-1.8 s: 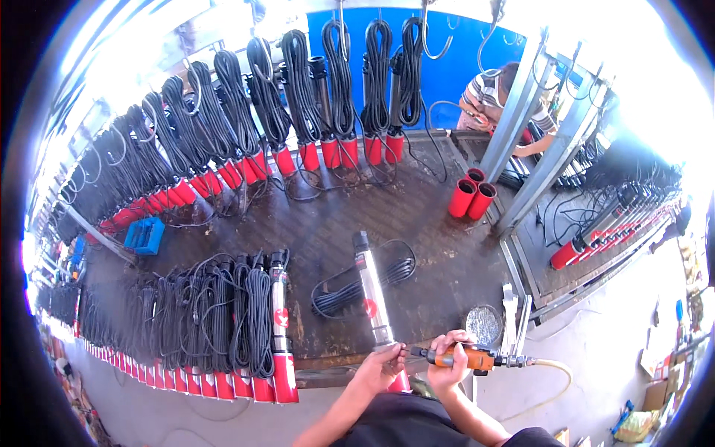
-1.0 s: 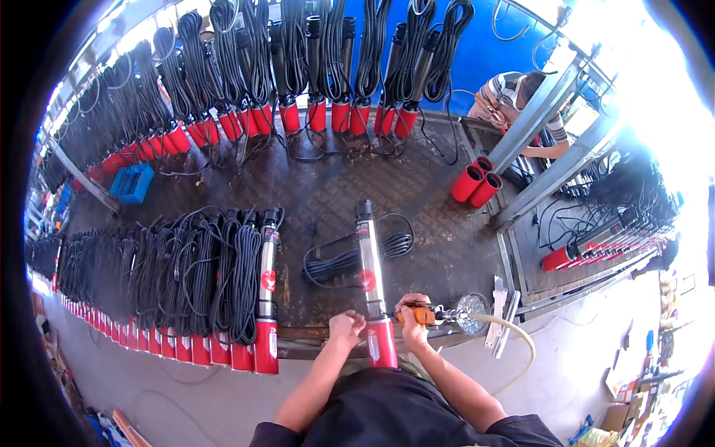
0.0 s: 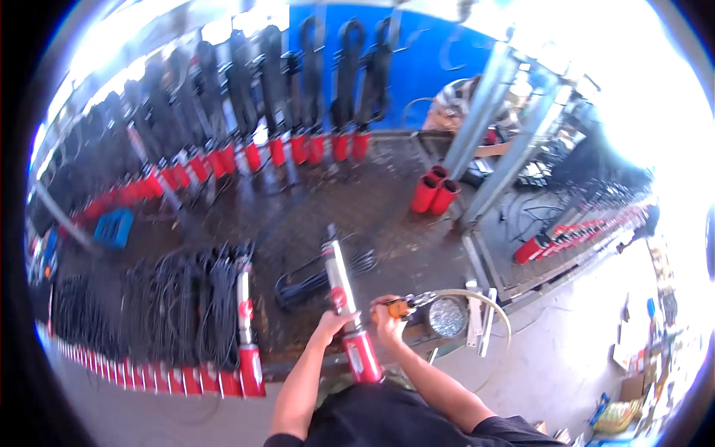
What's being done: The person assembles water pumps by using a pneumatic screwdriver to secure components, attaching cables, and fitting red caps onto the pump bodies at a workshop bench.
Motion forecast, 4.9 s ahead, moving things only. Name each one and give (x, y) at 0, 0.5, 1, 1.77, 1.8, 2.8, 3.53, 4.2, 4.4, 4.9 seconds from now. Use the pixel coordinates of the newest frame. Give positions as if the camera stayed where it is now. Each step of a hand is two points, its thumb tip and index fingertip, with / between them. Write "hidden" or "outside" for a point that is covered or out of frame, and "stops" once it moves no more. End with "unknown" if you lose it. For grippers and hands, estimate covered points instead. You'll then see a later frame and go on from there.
steel pump with red base: (345, 304) (339, 328) (348, 319) (348, 319) (348, 319) (347, 315) (355, 320) (357, 322) (357, 322) (355, 316)
orange pneumatic screwdriver: (397, 308) (381, 325) (385, 306) (374, 254) (374, 251) (370, 239) (393, 244) (386, 246) (385, 248) (374, 238)
left hand: (356, 314)/(351, 316) (318, 348)/(318, 346) (329, 307)/(335, 315) (338, 264)/(344, 265) (338, 264)/(344, 264) (324, 275)/(326, 276) (345, 266)/(350, 267) (346, 263)/(350, 264) (347, 262)/(350, 264) (345, 259)/(345, 261)
right hand: (380, 306)/(381, 302) (371, 317)/(381, 309) (349, 296)/(356, 290) (349, 248)/(353, 240) (349, 247)/(353, 239) (349, 238)/(351, 234) (366, 243)/(369, 235) (361, 246)/(363, 236) (361, 247)/(362, 237) (352, 238)/(353, 231)

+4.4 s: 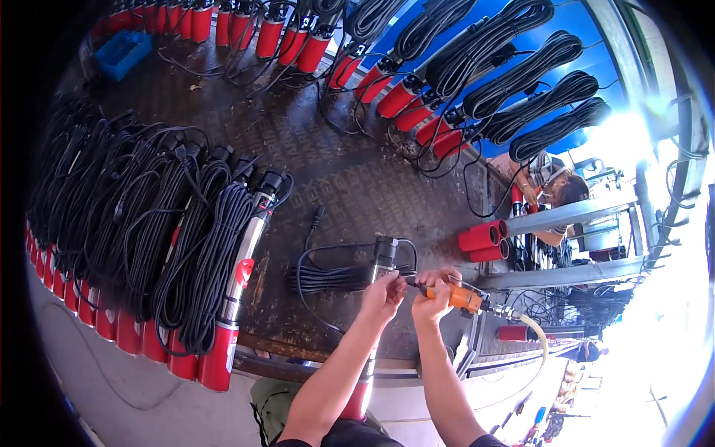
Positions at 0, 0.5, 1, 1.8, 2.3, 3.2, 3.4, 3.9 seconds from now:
steel pump with red base: (370, 341) (371, 334) (373, 320) (369, 323) (360, 321) (297, 292) (298, 303) (316, 320)
orange pneumatic screwdriver: (458, 296) (447, 274) (448, 271) (433, 262) (424, 363) (401, 343) stops
left hand: (393, 272)/(395, 276) (391, 267)/(392, 270) (380, 336)/(368, 322) (377, 357)/(362, 329) (370, 356)/(348, 325) (312, 353)/(278, 322) (306, 347)/(276, 318) (333, 349)/(324, 335)
right hand: (438, 281)/(443, 271) (426, 261)/(430, 253) (427, 258)/(431, 249) (412, 251)/(415, 248) (426, 344)/(416, 331) (344, 292)/(329, 293) (343, 306)/(333, 313) (317, 407)/(314, 397)

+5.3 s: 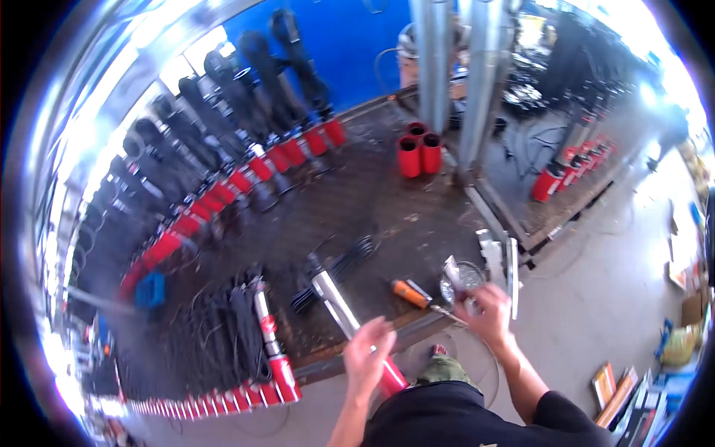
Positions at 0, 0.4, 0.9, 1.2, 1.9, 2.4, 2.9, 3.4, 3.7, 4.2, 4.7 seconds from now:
steel pump with red base: (350, 324) (350, 324) (350, 324) (356, 329) (331, 315) (348, 319) (343, 317) (347, 318) (354, 322) stops
long metal cable guard strip: (452, 276) (399, 354) (392, 294) (415, 330) (388, 208) (320, 245) (350, 298) (341, 298) (347, 305) stops
left hand: (385, 334)/(378, 324) (386, 329)/(377, 322) (377, 274)/(370, 271) (341, 237)/(331, 230) (313, 266)/(316, 266) (324, 245)/(329, 248) (316, 247)/(321, 245) (314, 254)/(316, 255) (341, 288)/(335, 297) (339, 285)/(323, 289) (340, 285)/(320, 285)
right hand: (464, 302)/(469, 295) (386, 327)/(390, 316) (393, 320)/(403, 316) (410, 351)/(414, 349) (378, 196)/(373, 204) (326, 268)/(335, 263) (350, 301)/(355, 288) (339, 308)/(341, 289) (352, 311)/(351, 295) (474, 293)/(477, 287) (418, 274)/(420, 267)

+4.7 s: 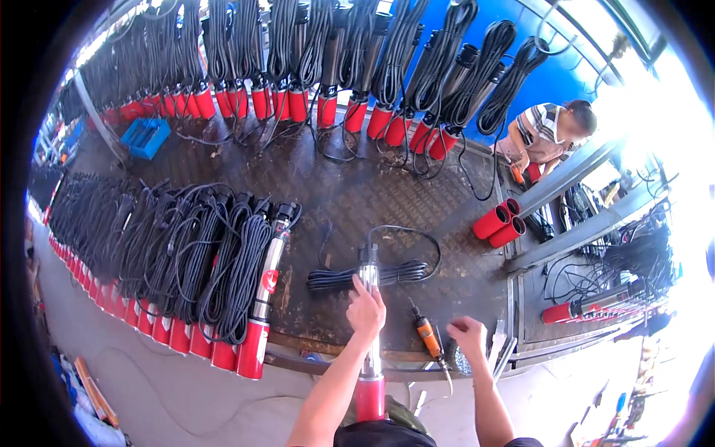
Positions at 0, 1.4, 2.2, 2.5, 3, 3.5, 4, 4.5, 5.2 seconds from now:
steel pump with red base: (370, 335) (371, 337) (369, 337) (366, 337) (370, 335) (365, 336) (365, 332) (368, 362) (371, 333)
orange pneumatic screwdriver: (427, 334) (427, 334) (427, 334) (427, 334) (427, 334) (427, 334) (423, 329) (416, 244) (421, 252)
right hand: (449, 326)/(452, 321) (373, 269)/(373, 259) (468, 362)/(471, 361) (474, 350)/(475, 351) (391, 281)/(389, 279) (389, 287)/(385, 291) (426, 316)/(413, 320) (387, 221)/(411, 205) (403, 246)/(406, 241)

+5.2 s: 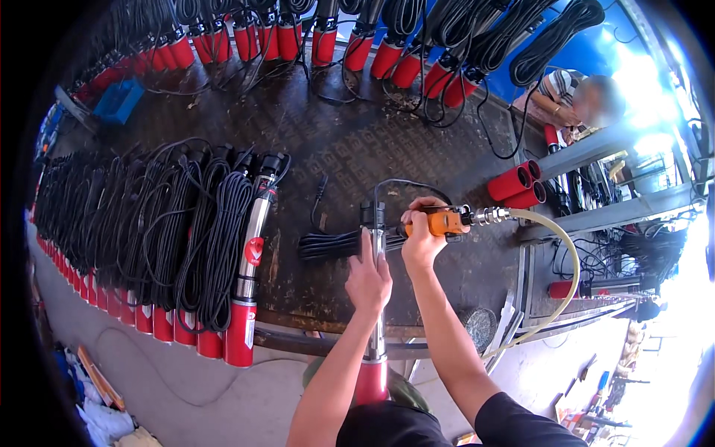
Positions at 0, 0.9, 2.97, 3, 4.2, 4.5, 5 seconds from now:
orange pneumatic screwdriver: (439, 222) (439, 225) (413, 212) (412, 213) (528, 417) (531, 413) (536, 410)
long metal cable guard strip: (377, 291) (377, 292) (384, 269) (384, 269) (372, 291) stops
left hand: (382, 259)/(363, 233) (382, 259)/(363, 233) (391, 255)/(360, 239) (391, 255)/(361, 240) (480, 328)/(480, 327) (486, 328)/(484, 327) (464, 351)/(469, 358)
right hand: (416, 211)/(419, 205) (413, 214)/(420, 207) (390, 205)/(388, 200) (391, 205)/(390, 198) (523, 394)/(527, 391) (520, 394)/(527, 391) (527, 398)/(535, 388)

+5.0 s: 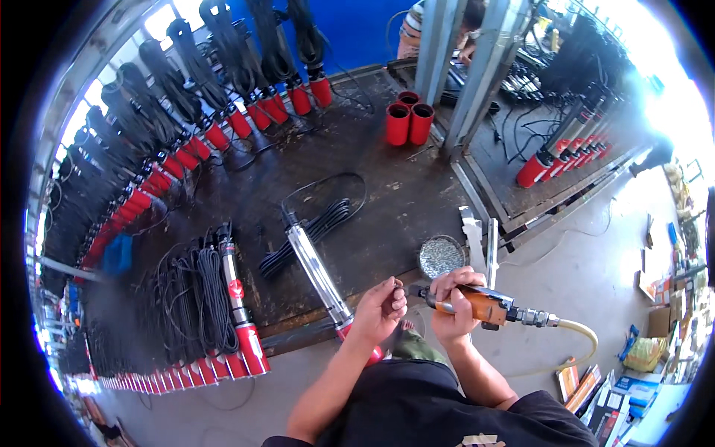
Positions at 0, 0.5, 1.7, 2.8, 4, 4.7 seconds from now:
steel pump with red base: (326, 291) (326, 291) (329, 289) (335, 284) (329, 291) (312, 298)
orange pneumatic screwdriver: (475, 305) (408, 328) (374, 287) (379, 286) (407, 286) hidden
left hand: (390, 280)/(399, 284) (357, 309)/(363, 316) (336, 314)/(342, 315) (347, 301)/(355, 299) (344, 308)/(330, 315) (336, 319)/(314, 322)
right hand: (457, 296)/(461, 281) (380, 321)/(383, 313) (357, 288)/(355, 280) (362, 284)/(359, 276) (414, 276)/(395, 279) (352, 242)/(347, 242)

